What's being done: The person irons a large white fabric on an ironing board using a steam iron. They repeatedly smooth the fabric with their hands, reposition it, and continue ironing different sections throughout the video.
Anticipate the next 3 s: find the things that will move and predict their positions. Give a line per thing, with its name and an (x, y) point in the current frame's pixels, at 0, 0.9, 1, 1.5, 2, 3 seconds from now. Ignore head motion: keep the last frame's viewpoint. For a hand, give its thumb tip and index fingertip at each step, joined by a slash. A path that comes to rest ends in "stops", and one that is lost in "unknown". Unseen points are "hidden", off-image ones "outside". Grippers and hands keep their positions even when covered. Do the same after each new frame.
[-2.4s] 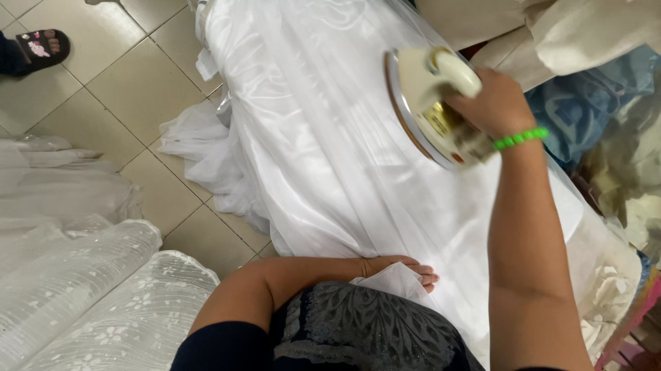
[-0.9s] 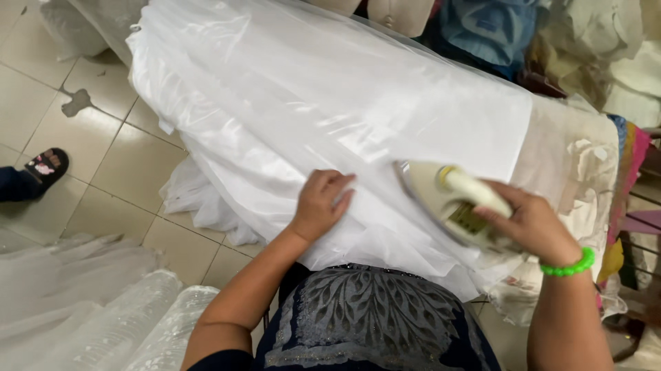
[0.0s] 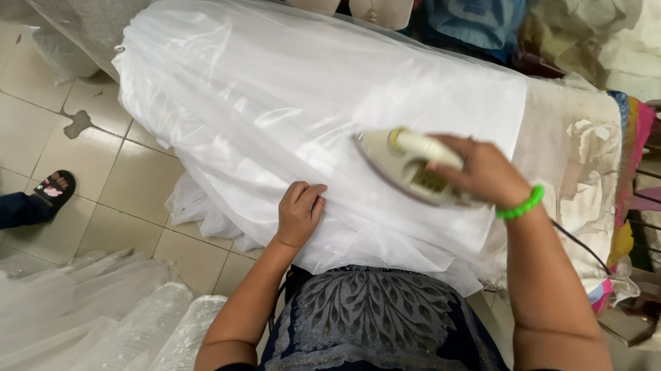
cream electric iron: (416, 167) (358, 166) (361, 180) (271, 109) (329, 152) (352, 146)
right hand: (431, 178)/(427, 146) (368, 175)/(362, 143) (375, 189)/(369, 158) (270, 106)/(268, 83) (336, 154)/(326, 126) (352, 150)/(351, 123)

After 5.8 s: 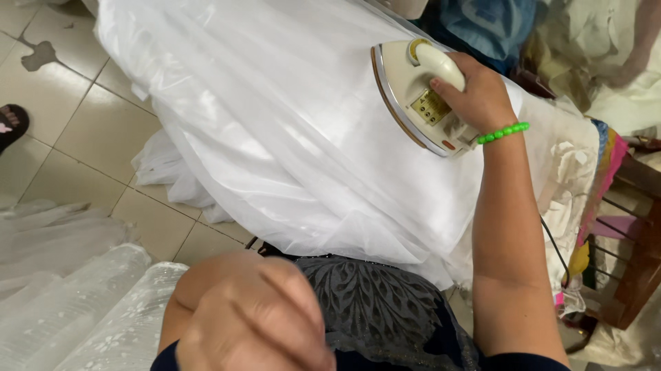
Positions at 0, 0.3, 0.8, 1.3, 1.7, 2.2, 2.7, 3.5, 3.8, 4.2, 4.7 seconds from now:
cream electric iron: (424, 96) (370, 142) (337, 77) (434, 126) (434, 223) (491, 109) (437, 223) (479, 102) (383, 78) (390, 91) (523, 180)
left hand: outside (240, 337)/(275, 292) (228, 312)/(259, 265) (302, 147)/(315, 135) (359, 135)/(354, 109) (351, 141)/(347, 116) (350, 142)/(347, 116) (347, 178)/(347, 155) (333, 181)/(341, 178) (334, 181)/(339, 179) (313, 169)/(327, 157)
right hand: (437, 88)/(439, 65) (380, 149)/(374, 117) (339, 65)/(339, 40) (441, 127)/(454, 98) (450, 252)/(451, 214) (510, 102)/(518, 81) (461, 256)/(460, 213) (500, 97)/(506, 72) (394, 68)/(392, 42) (398, 82)/(397, 56) (541, 182)/(550, 165)

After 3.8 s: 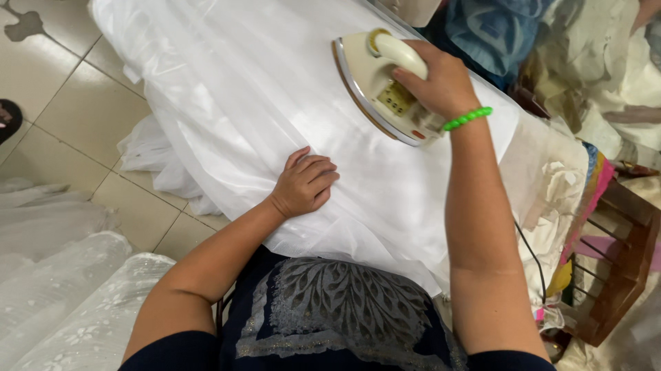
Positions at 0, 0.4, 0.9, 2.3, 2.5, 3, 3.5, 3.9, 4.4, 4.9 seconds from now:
cream electric iron: (387, 87) (393, 99) (516, 199) (482, 242) (481, 243) (362, 159) (240, 45) (228, 14) (289, 15) (392, 52)
left hand: (329, 185)/(337, 182) (330, 185)/(336, 184) (309, 171)/(325, 161) (263, 147)/(241, 121) (260, 148)/(234, 122) (263, 145)/(241, 122) (267, 146)/(260, 134) (262, 146)/(261, 135) (264, 147)/(265, 136) (266, 149)/(267, 137)
right hand: (399, 78)/(400, 51) (403, 92)/(404, 66) (534, 202)/(543, 186) (510, 255)/(512, 230) (508, 255)/(508, 232) (379, 159)/(377, 132) (240, 27)/(243, 11) outside outside (403, 22)/(404, 27)

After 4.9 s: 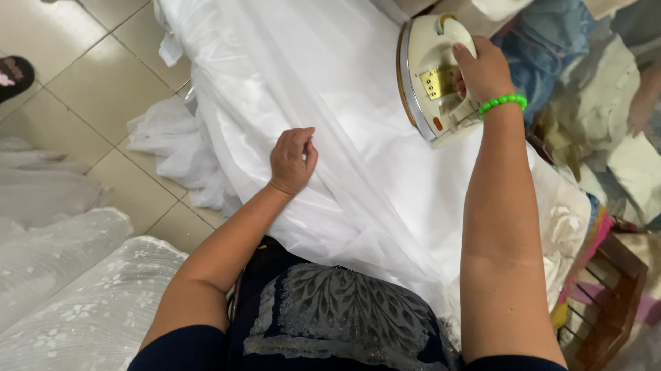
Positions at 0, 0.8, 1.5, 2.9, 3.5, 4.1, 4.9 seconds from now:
cream electric iron: (441, 77) (528, 229) (378, 136) (451, 246) (455, 192) (529, 233) (470, 305)
left hand: (305, 147)/(312, 135) (301, 147)/(309, 137) (302, 146)/(309, 135) (302, 144)/(310, 135) (309, 142)/(312, 131) (401, 153)/(411, 147) (421, 166)/(423, 164)
right hand: (460, 53)/(457, 57) (548, 228)/(553, 218) (383, 126)/(389, 103) (460, 257)/(460, 225) (470, 193)/(471, 165) (557, 238)/(563, 219) (492, 331)/(490, 292)

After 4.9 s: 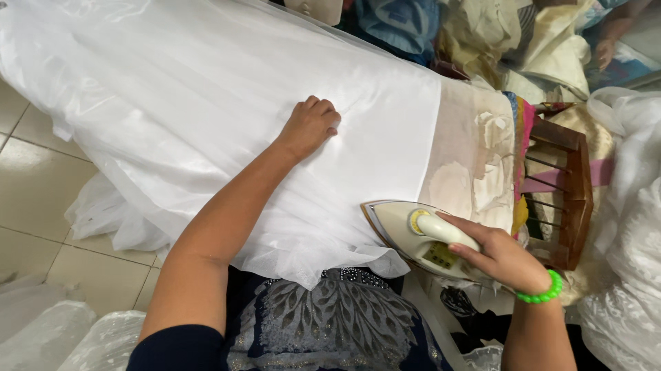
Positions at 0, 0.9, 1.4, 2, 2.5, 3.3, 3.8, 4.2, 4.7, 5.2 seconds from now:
cream electric iron: (427, 239) (469, 226) (435, 124) (379, 212) (368, 155) (443, 108) (403, 219) (413, 181) (425, 106) (353, 209)
white satin and tulle fabric: (238, 129) (242, 136) (234, 139) (234, 139) (245, 142) (250, 146) stops
left hand: (337, 132)/(337, 129) (151, 72)/(136, 64) (339, 209)/(364, 167) (166, 109)/(165, 91) (226, 122)/(228, 116) (232, 128)/(237, 126) stops
right hand: (452, 253)/(439, 219) (495, 228)/(491, 205) (453, 111)/(458, 99) (401, 224)/(387, 195) (380, 150)/(374, 125) (462, 92)/(457, 94) (420, 230)/(413, 202) (428, 187)/(431, 162) (445, 89)/(442, 95) (371, 224)/(358, 195)

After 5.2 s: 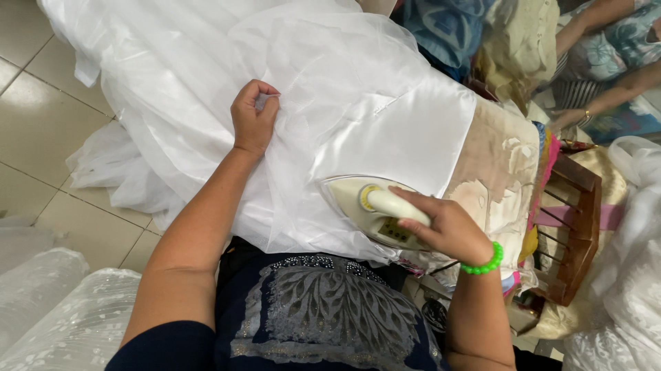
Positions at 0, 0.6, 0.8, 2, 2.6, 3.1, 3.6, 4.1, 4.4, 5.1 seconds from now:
cream electric iron: (382, 209) (446, 132) (477, 116) (465, 114) (401, 233) (573, 227) (588, 223) (583, 220) (591, 227) (591, 227)
white satin and tulle fabric: (279, 129) (282, 124) (284, 123) (282, 123) (280, 126) (285, 120) (291, 103) (299, 104) (286, 105) (286, 131)
left hand: (274, 105)/(276, 105) (275, 106)/(277, 106) (274, 106)/(279, 105) (275, 105)/(277, 106) (277, 105)/(279, 106) (276, 106)/(281, 104) (272, 101)/(280, 103) (295, 103)/(275, 79) (357, 155)/(354, 122) (421, 314)/(456, 309)
right hand: (399, 227)/(389, 196) (462, 126)/(467, 109) (499, 106)/(494, 97) (479, 103)/(485, 92) (419, 256)/(404, 221) (595, 219)/(599, 216) (614, 220)/(604, 228) (610, 193)/(628, 200) (569, 180)/(575, 170) (435, 160)/(433, 137)

